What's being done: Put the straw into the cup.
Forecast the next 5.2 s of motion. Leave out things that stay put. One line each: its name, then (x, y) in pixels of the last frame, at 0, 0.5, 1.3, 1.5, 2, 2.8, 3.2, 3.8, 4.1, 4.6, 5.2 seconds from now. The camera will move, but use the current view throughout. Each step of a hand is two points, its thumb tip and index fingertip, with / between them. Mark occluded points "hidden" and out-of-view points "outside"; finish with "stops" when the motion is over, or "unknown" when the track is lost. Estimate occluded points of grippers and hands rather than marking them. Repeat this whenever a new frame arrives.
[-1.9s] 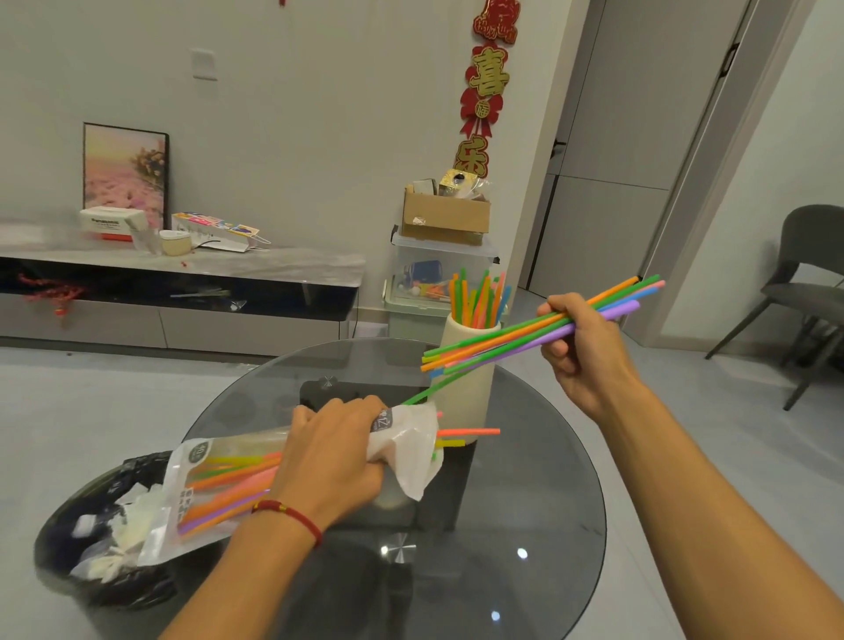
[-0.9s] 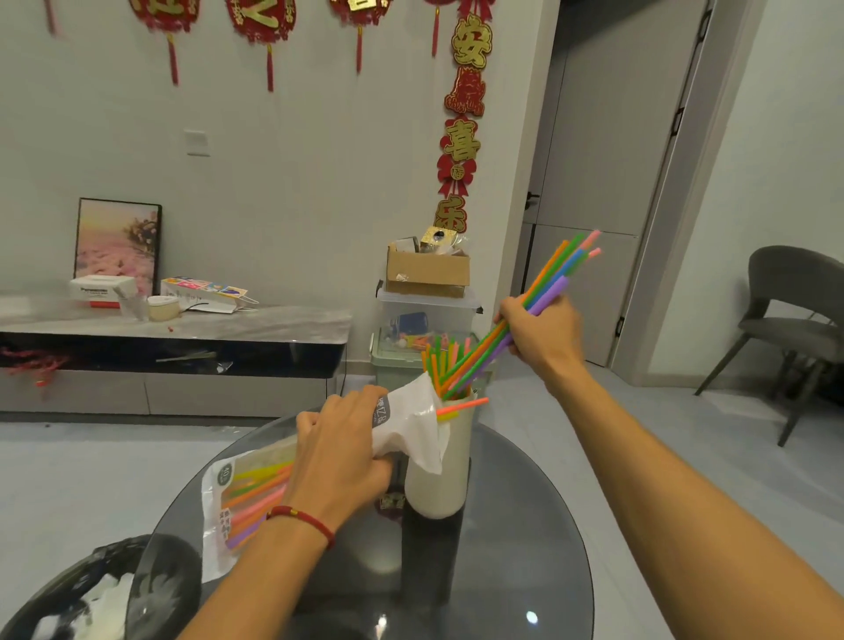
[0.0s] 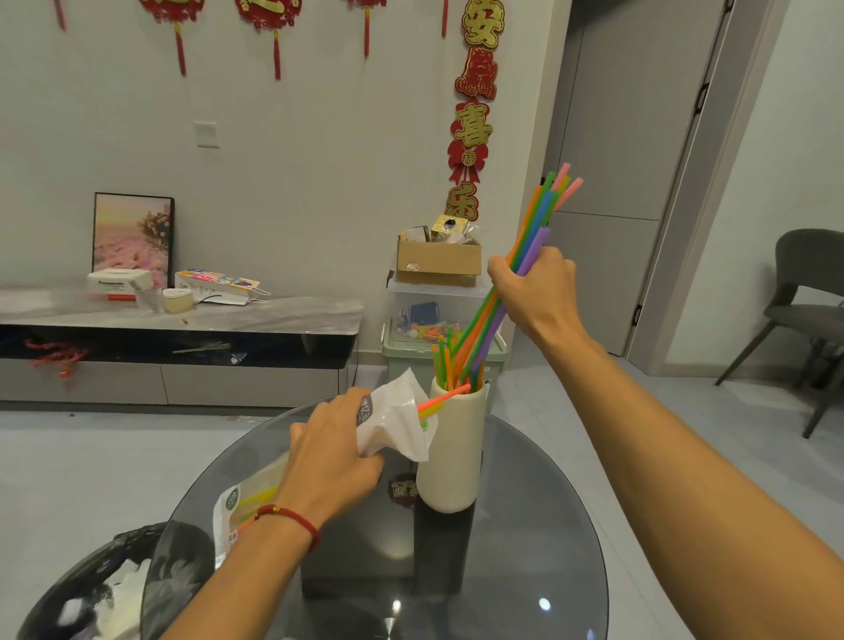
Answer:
white and clear plastic straw wrapper: (320, 465) (322, 465) (326, 469) (327, 468) (298, 474) (287, 540) (286, 547) (278, 558) (272, 556) (283, 548) (261, 550)
bunch of green, orange, blue and purple straws: (514, 277) (487, 292) (467, 367) hidden hidden hidden hidden hidden hidden hidden hidden
bunch of pink, yellow and green straws: hidden hidden hidden hidden hidden hidden hidden (430, 501) (437, 488) (485, 464) (571, 315)
left hand: (390, 454)/(378, 406) (393, 456)/(379, 409) (398, 462)/(385, 412) (398, 459)/(385, 412) (380, 475)/(382, 411) (375, 538)/(388, 473) (358, 538)/(377, 484) (367, 522)/(372, 492) (373, 523)/(372, 490) (360, 512)/(367, 489) (335, 508)/(342, 485)
right hand: (497, 255)/(504, 278) (465, 284)/(479, 299) (458, 319)/(465, 278) (450, 343)/(447, 319) (444, 438)/(440, 424) (414, 519)/(413, 522) (423, 514)/(415, 506) (452, 486)/(440, 488) (459, 465)/(455, 476) (488, 435)/(473, 457) (546, 303)/(539, 319)

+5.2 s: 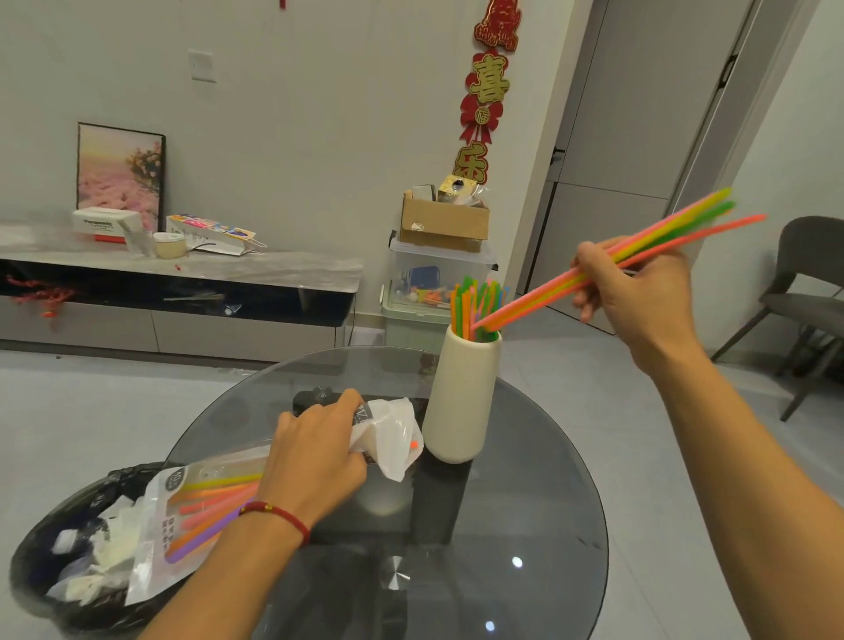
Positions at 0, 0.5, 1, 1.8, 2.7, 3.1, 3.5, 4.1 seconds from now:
white and clear plastic straw wrapper: (270, 484) (272, 485) (276, 486) (290, 476) (303, 418) (313, 365) (283, 410) (272, 472)
bunch of pink, yellow and green straws: (609, 261) (532, 230) (495, 273) hidden hidden hidden hidden hidden
bunch of coral, purple and orange straws: (224, 508) (227, 509) (231, 508) (236, 505) (244, 428) (279, 369) (353, 452) (443, 460)
left hand: (346, 449)/(354, 426) (354, 451)/(362, 428) (362, 454)/(370, 428) (369, 473)/(387, 412) (333, 465)/(414, 393) (348, 433)/(454, 414) (308, 451)/(399, 397) (327, 464)/(346, 451)
right hand: (583, 247)/(573, 265) (512, 232)/(516, 249) (467, 274)/(490, 277) (480, 353)/(469, 349) (442, 442)/(418, 441) (436, 443)/(394, 461) (433, 464)/(416, 464) (499, 447)/(487, 452)

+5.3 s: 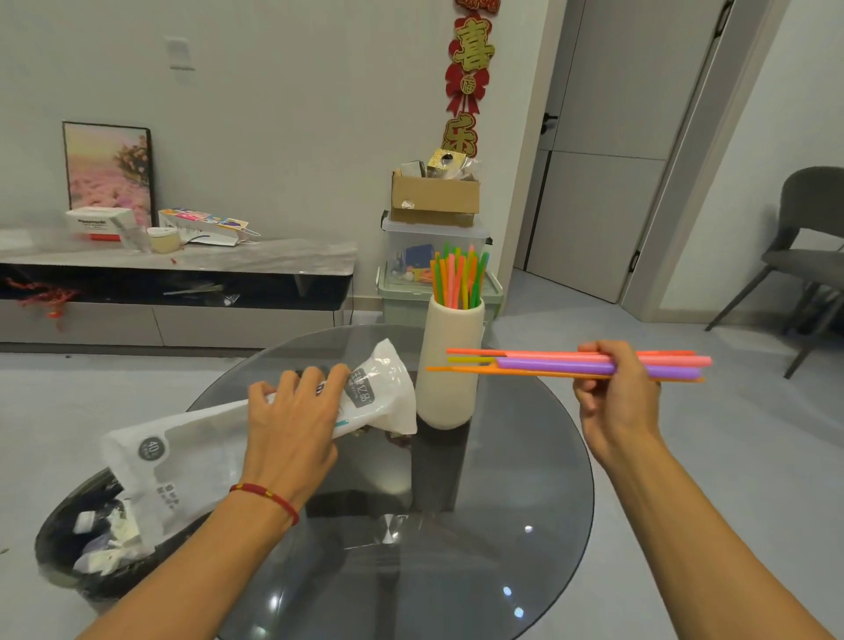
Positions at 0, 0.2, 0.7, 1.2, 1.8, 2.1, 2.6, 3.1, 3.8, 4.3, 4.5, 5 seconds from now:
white and clear plastic straw wrapper: (251, 442) (258, 439) (264, 441) (294, 436) (300, 444) stops
bunch of coral, purple and orange straws: (574, 364) (599, 295) (554, 191) (510, 178) (493, 185) (489, 184) (496, 186) (485, 213) (469, 235) (464, 261) (464, 261) hidden
left hand: (312, 443)/(335, 382) (324, 443)/(342, 383) (333, 455)/(347, 386) (359, 449)/(371, 381) (366, 460)/(374, 394) (364, 458)/(371, 392) (361, 458)/(372, 391) (376, 448)/(380, 383) (369, 468)/(377, 399) (371, 468)/(376, 399) (369, 459)/(375, 394) (368, 459)/(374, 392)
right hand: (594, 344)/(583, 352) (620, 274)/(612, 284) (550, 175)/(544, 184) (503, 158)/(502, 170) (477, 167)/(489, 176) (469, 178)/(484, 182) (465, 179)/(481, 170) (447, 211)/(468, 206) (457, 192)/(504, 95) (446, 196)/(461, 137) (454, 216)/(456, 213) (454, 245)/(452, 222)

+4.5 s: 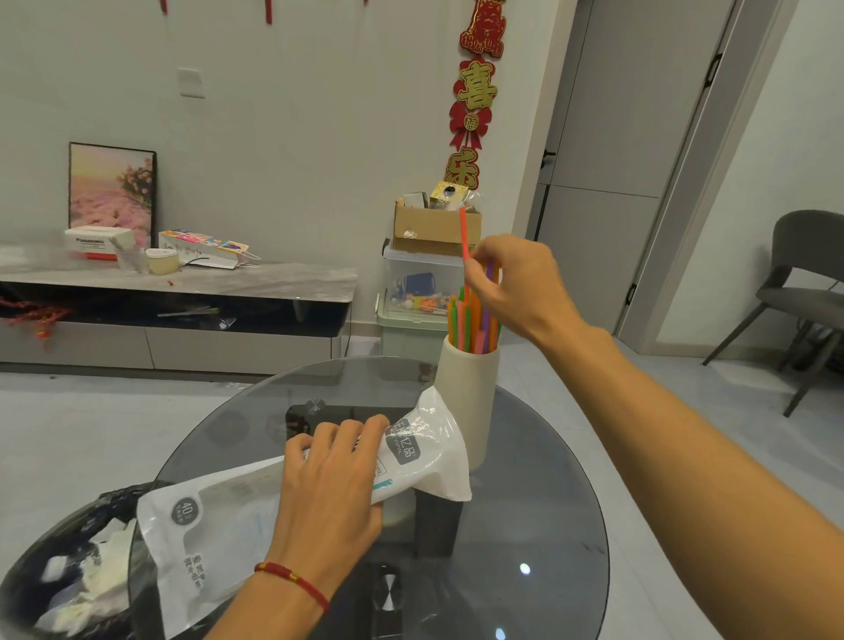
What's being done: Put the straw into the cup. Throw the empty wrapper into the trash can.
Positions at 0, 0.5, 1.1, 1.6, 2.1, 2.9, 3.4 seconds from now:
white and clear plastic straw wrapper: (295, 503) (298, 504) (284, 492) (327, 516) (162, 531) outside (57, 532)
left hand: (372, 515)/(380, 442) (370, 515)/(378, 440) (368, 489)/(355, 399) (329, 465)/(329, 464) (136, 469)/(133, 492) outside (33, 524)/(54, 487)
right hand: (467, 258)/(468, 254) (467, 289)/(464, 264) (470, 372)/(476, 361) (431, 439)/(438, 415) (217, 499)/(228, 469) (50, 559)/(72, 517) (77, 615)/(106, 577)

